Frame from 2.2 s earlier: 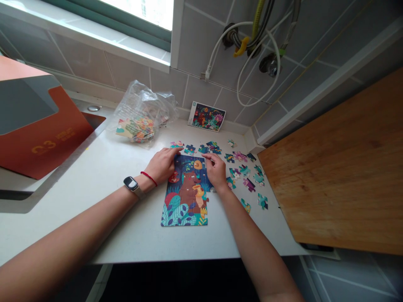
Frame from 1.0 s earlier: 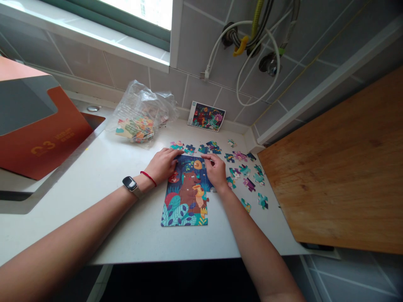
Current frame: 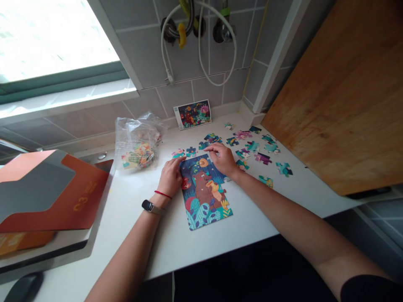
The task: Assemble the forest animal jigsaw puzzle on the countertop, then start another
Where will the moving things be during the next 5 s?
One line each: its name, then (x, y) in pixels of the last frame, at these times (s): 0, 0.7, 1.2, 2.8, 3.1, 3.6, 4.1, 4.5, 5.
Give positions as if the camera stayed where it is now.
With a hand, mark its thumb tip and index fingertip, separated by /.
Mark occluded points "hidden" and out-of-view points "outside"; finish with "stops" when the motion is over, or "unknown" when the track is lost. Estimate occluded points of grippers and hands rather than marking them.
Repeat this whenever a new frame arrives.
left hand: (177, 170)/(187, 158) (207, 191)/(211, 166) (206, 191)/(213, 172) (198, 182)/(203, 160) (180, 163)/(177, 152) (181, 165)/(182, 159) (181, 165)/(179, 157) stops
right hand: (211, 150)/(203, 152) (190, 195)/(181, 168) (187, 187)/(181, 180) (184, 183)/(186, 179) (191, 172)/(188, 174) (222, 134)/(219, 142) (217, 138)/(215, 144) stops

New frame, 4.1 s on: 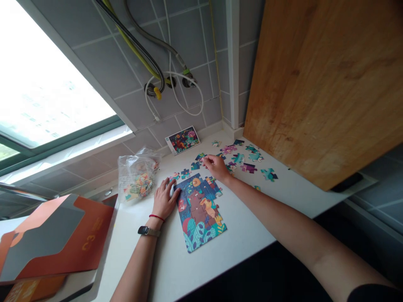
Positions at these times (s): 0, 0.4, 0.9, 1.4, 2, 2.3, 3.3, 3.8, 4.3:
left hand: (177, 188)/(175, 180) (177, 188)/(177, 180) (177, 188)/(175, 180) (177, 188)/(176, 180) (178, 189)/(179, 183) (178, 189)/(179, 182) (185, 194)/(190, 189) (178, 197)/(188, 183) (186, 201)/(193, 185)
right hand: (201, 158)/(202, 164) (201, 159)/(202, 165) (201, 159)/(201, 165) (200, 162)/(200, 168) (181, 207)/(181, 206) (181, 207)/(181, 207) (183, 209)/(186, 209) (179, 203)/(169, 195) (178, 204)/(176, 222)

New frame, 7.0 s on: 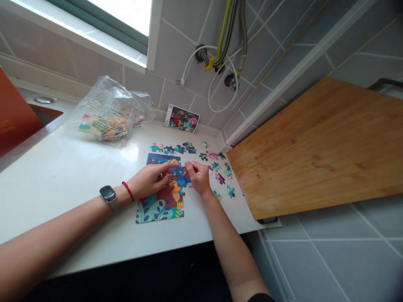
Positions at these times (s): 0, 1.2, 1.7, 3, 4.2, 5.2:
teal puzzle piece with purple flower: (203, 178) (203, 178) (203, 178) (201, 177) (204, 188) (190, 206)
left hand: (170, 176)/(180, 164) (171, 174)/(176, 177) (172, 176)/(176, 179) (172, 176)/(178, 171) (172, 177)/(177, 177) (174, 178)/(176, 178)
right hand: (186, 162)/(183, 172) (228, 169)/(220, 179) (209, 169)/(206, 172) (200, 178)/(203, 170) (201, 191)/(200, 178) (192, 211)/(183, 208)

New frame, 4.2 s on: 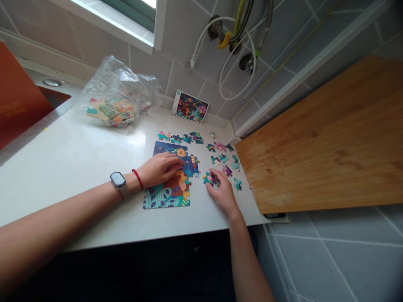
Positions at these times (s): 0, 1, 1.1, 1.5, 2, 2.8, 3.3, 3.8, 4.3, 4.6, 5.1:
teal puzzle piece with purple flower: (211, 180) (196, 197) stops
right hand: (208, 183)/(207, 169) (198, 201)/(189, 198) (198, 201)/(188, 198) (213, 191)/(207, 187) (224, 189)/(219, 185) (229, 186)/(224, 183) (224, 186)/(220, 184) (219, 187)/(214, 185) (218, 186)/(212, 185) (217, 185)/(211, 184) (212, 178)/(208, 176)

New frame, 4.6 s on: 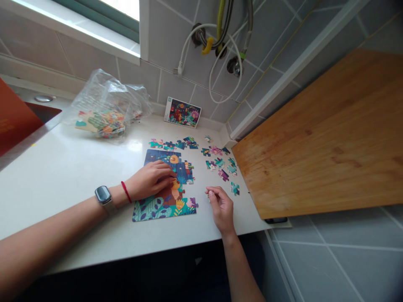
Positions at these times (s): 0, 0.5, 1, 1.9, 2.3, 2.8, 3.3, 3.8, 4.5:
dark blue joined puzzle pieces: (190, 143) (190, 143) (191, 143) (198, 148) stops
left hand: (173, 178)/(176, 179) (173, 179)/(175, 181) (173, 179)/(174, 182) (173, 179)/(174, 182) (172, 177)/(177, 178) (173, 188)/(183, 186) (174, 216)/(185, 203) (178, 212)/(181, 207) (177, 207)/(183, 200)
right hand: (211, 191)/(205, 190) (206, 184)/(201, 182) (190, 150)/(191, 140) (210, 156)/(209, 150) stops

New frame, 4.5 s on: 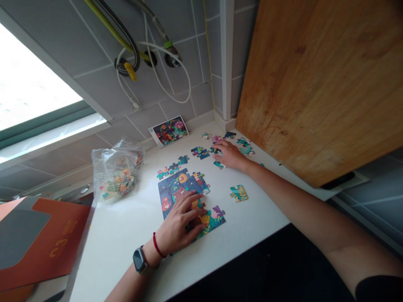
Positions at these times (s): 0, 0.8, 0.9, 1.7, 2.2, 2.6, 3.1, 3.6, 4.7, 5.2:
white and green puzzle piece: (206, 136) (206, 136) (206, 136) (206, 136) (206, 136) (206, 137) (207, 139) (207, 137) (227, 216) (228, 214)
left hand: (202, 225)/(207, 214) (201, 225)/(206, 221) (201, 225)/(206, 221) (200, 223)/(206, 219) (191, 208)/(197, 206) (187, 203)/(192, 205) stops
right hand: (214, 155)/(211, 147) (230, 141)/(228, 135) (228, 145)/(227, 138) (226, 146)/(227, 140) (213, 152)/(210, 148) (202, 145)/(202, 137) (202, 147)/(206, 137) (201, 143)/(204, 135) (221, 218)/(227, 208) (223, 215)/(229, 208)

